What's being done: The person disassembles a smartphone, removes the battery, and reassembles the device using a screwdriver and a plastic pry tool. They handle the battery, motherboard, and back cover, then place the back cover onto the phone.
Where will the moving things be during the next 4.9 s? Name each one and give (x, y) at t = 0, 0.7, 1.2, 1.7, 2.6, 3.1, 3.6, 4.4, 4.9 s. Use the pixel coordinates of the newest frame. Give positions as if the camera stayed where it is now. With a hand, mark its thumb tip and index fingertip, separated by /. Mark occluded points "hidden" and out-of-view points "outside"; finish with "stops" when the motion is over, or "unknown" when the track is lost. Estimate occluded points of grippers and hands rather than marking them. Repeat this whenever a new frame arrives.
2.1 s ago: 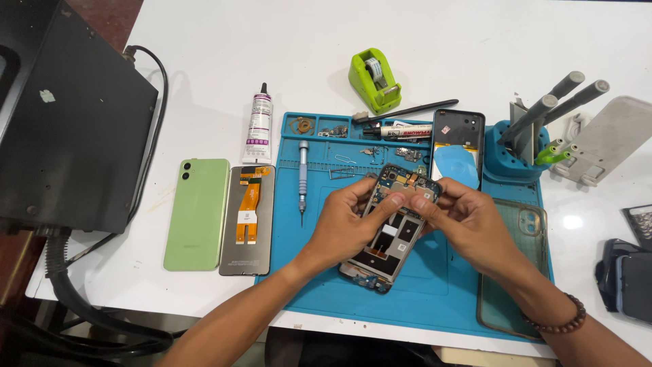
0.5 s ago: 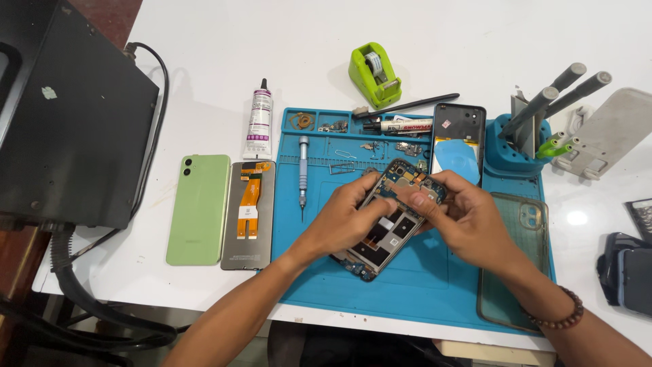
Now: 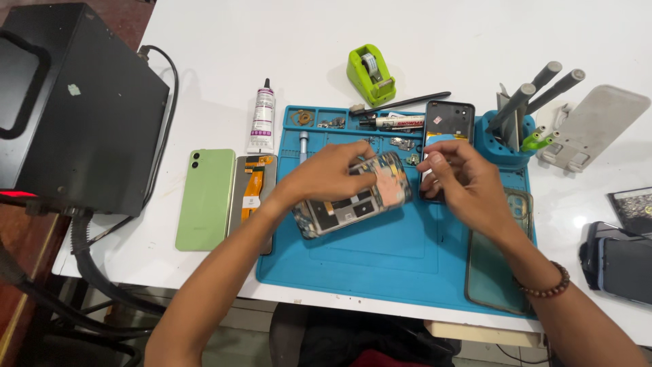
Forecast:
opened smartphone chassis: (352, 196) (370, 208) (370, 222) (370, 210) stops
small black speaker module: hidden (362, 169) (361, 163) (340, 149) (322, 188) (322, 196) (322, 201) stops
left hand: (369, 179)/(369, 166) (359, 190)/(361, 158) (360, 173)/(344, 162) (342, 164)/(329, 153) (319, 204)/(316, 206) (325, 210)/(324, 190) (319, 214)/(324, 194) (320, 222)/(323, 197) (329, 218)/(337, 184)
right hand: (435, 159)/(428, 154) (399, 241)/(389, 177) (401, 259)/(384, 193) (395, 250)/(384, 186) (394, 248)/(382, 193) (392, 251)/(383, 195) (396, 248)/(383, 196) (395, 247)/(385, 194) (445, 151)/(461, 119)

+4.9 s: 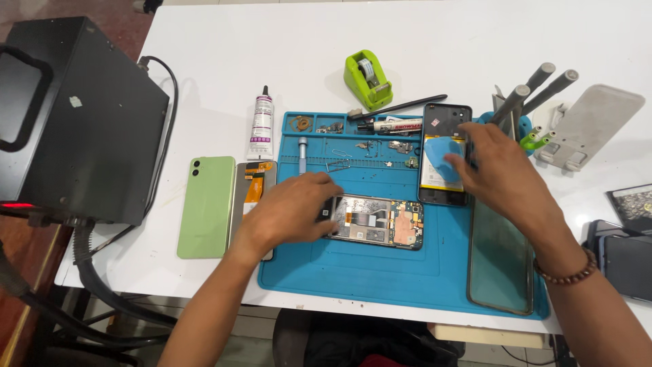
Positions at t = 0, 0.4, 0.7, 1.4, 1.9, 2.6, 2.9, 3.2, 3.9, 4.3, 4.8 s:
white phone battery with yellow edges: (442, 166) (442, 166) (442, 166) (438, 168) (396, 168) (354, 202) (354, 214) stops
blue plastic pry tool: (443, 157) (443, 157) (391, 147) (286, 117) (281, 126) stops
small black speaker module: (326, 212) (318, 218) (312, 224) stops
left hand: (331, 229)/(338, 195) (421, 171)/(415, 141) (391, 139)/(390, 112) (285, 123)/(277, 101) (388, 160)/(391, 141) (355, 201)/(368, 187) (355, 212)/(368, 200) (354, 218)/(364, 199) (354, 216)/(358, 206) (353, 217)/(353, 202) (355, 230)/(356, 193)
right hand: (445, 159)/(460, 127) (443, 153)/(448, 132) (440, 149)/(437, 136) (435, 203)/(440, 139) (387, 199)/(407, 135) (403, 250)/(386, 169) (402, 249)/(386, 166) (404, 248)/(385, 169) (401, 246)/(382, 170) (395, 244)/(387, 180) (421, 186)/(423, 173)

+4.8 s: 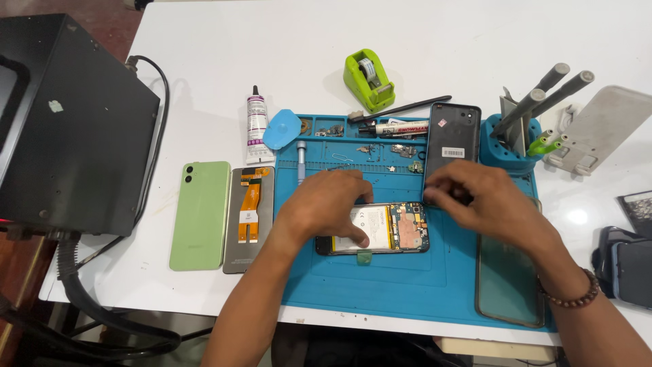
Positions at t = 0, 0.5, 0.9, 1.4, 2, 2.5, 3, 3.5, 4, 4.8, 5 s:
left hand: (360, 245)/(360, 205) (358, 274)/(370, 207) (356, 251)/(367, 207) (354, 243)/(364, 206) (370, 247)/(369, 218) (364, 127)/(347, 95) (367, 113)/(340, 57) (365, 108)/(342, 56) (367, 262)/(370, 215) (357, 244)/(363, 209) (355, 243)/(360, 210)
right hand: (429, 199)/(431, 185) (401, 263)/(391, 200) (395, 266)/(388, 206) (391, 249)/(382, 207) (380, 107)/(387, 94) (377, 89)/(378, 91) (377, 99)/(383, 105) (390, 91)/(401, 90) (404, 178)/(403, 169) (375, 238)/(367, 234) (375, 240)/(365, 233)

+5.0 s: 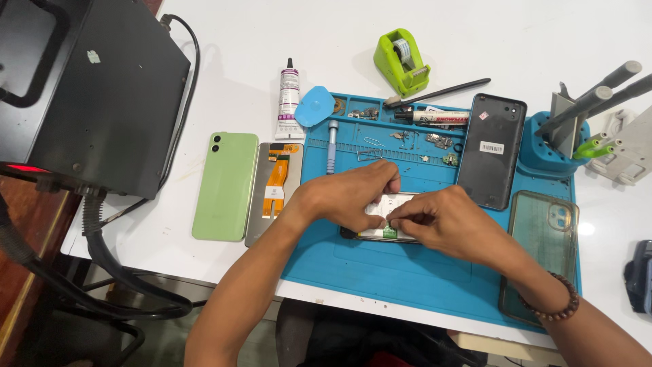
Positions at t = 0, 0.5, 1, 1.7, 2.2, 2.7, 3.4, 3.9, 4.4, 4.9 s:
black phone back cover: (491, 151) (491, 151) (491, 151) (491, 151) (491, 151) (491, 151) (491, 151) (494, 144) (438, 144) (475, 115)
left hand: (380, 226)/(389, 193) (379, 227)/(390, 194) (375, 227)/(386, 194) (387, 226)/(387, 193) (385, 221)/(389, 193) (387, 217)/(391, 194) (345, 144)/(332, 134) (411, 171)/(404, 159) (417, 168)/(418, 151) (409, 151)/(410, 136)
right hand: (402, 225)/(391, 217) (399, 227)/(385, 216) (394, 225)/(387, 214) (397, 218)/(405, 218) (414, 240)/(389, 225) (421, 237)/(398, 226) (500, 165)/(503, 153) (515, 156)/(538, 143) (481, 163)/(488, 152) (492, 151)/(487, 127)

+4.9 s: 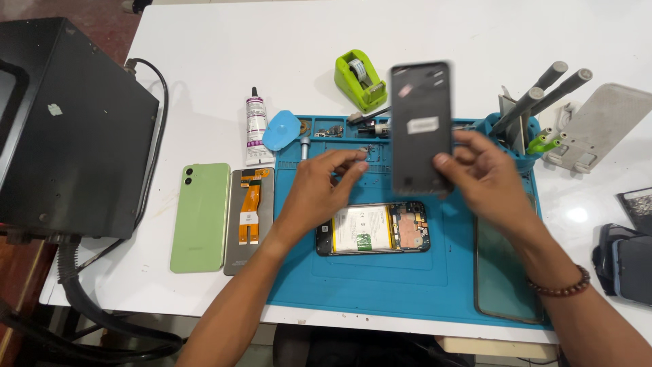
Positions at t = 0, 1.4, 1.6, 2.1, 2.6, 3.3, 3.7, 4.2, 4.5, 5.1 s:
black phone back cover: (422, 128) (430, 156) stops
blue-grey precision screwdriver: (305, 151) (305, 151) (302, 159) (295, 174) (303, 172) (276, 188) (277, 185) (279, 180) (278, 177) (287, 191)
left hand: (366, 168)/(366, 154) (360, 184)/(361, 181) (327, 167)/(320, 166) (312, 169)/(289, 161) (319, 163)/(309, 153) (307, 180)/(267, 138) (313, 184)/(277, 146) (310, 183)/(272, 144) (309, 180)/(267, 143) (328, 207)/(317, 158)
right hand: (441, 160)/(436, 138) (448, 169)/(461, 147) (400, 202)/(397, 190) (369, 195)/(372, 187) (377, 199)/(378, 192) (351, 218)/(352, 198) (350, 215)/(351, 191) (352, 209)/(354, 188) (353, 206)/(356, 187) (345, 232)/(347, 209)

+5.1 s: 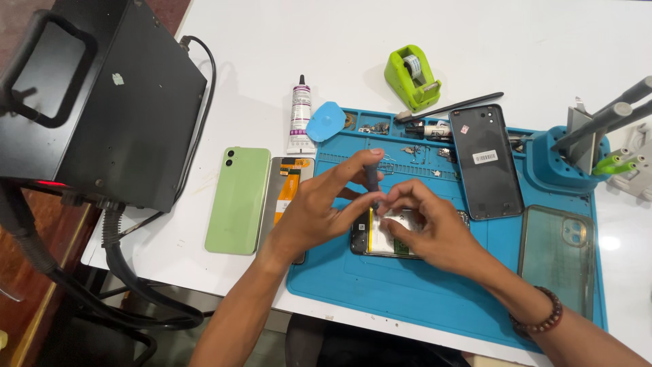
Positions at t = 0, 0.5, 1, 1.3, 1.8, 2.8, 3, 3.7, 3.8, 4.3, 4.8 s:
blue-grey precision screwdriver: (372, 180) (372, 192) (370, 204) (374, 200) (371, 203) (371, 200) (369, 203) (368, 174) stops
left hand: (381, 202)/(380, 150) (372, 209)/(383, 167) (363, 220)/(393, 181) (370, 220)/(392, 183) (364, 221)/(389, 182) (372, 233)/(384, 181) (366, 228)/(381, 179) (381, 197)/(358, 135) stops
right hand: (387, 230)/(391, 206) (387, 228)/(378, 200) (422, 191)/(422, 184) (413, 203)/(416, 196) (412, 202)/(413, 192) (393, 227)/(389, 204) (393, 229)/(391, 203) (395, 224)/(393, 199) (396, 224)/(395, 198) (395, 219)/(395, 192) (396, 219)/(395, 192)

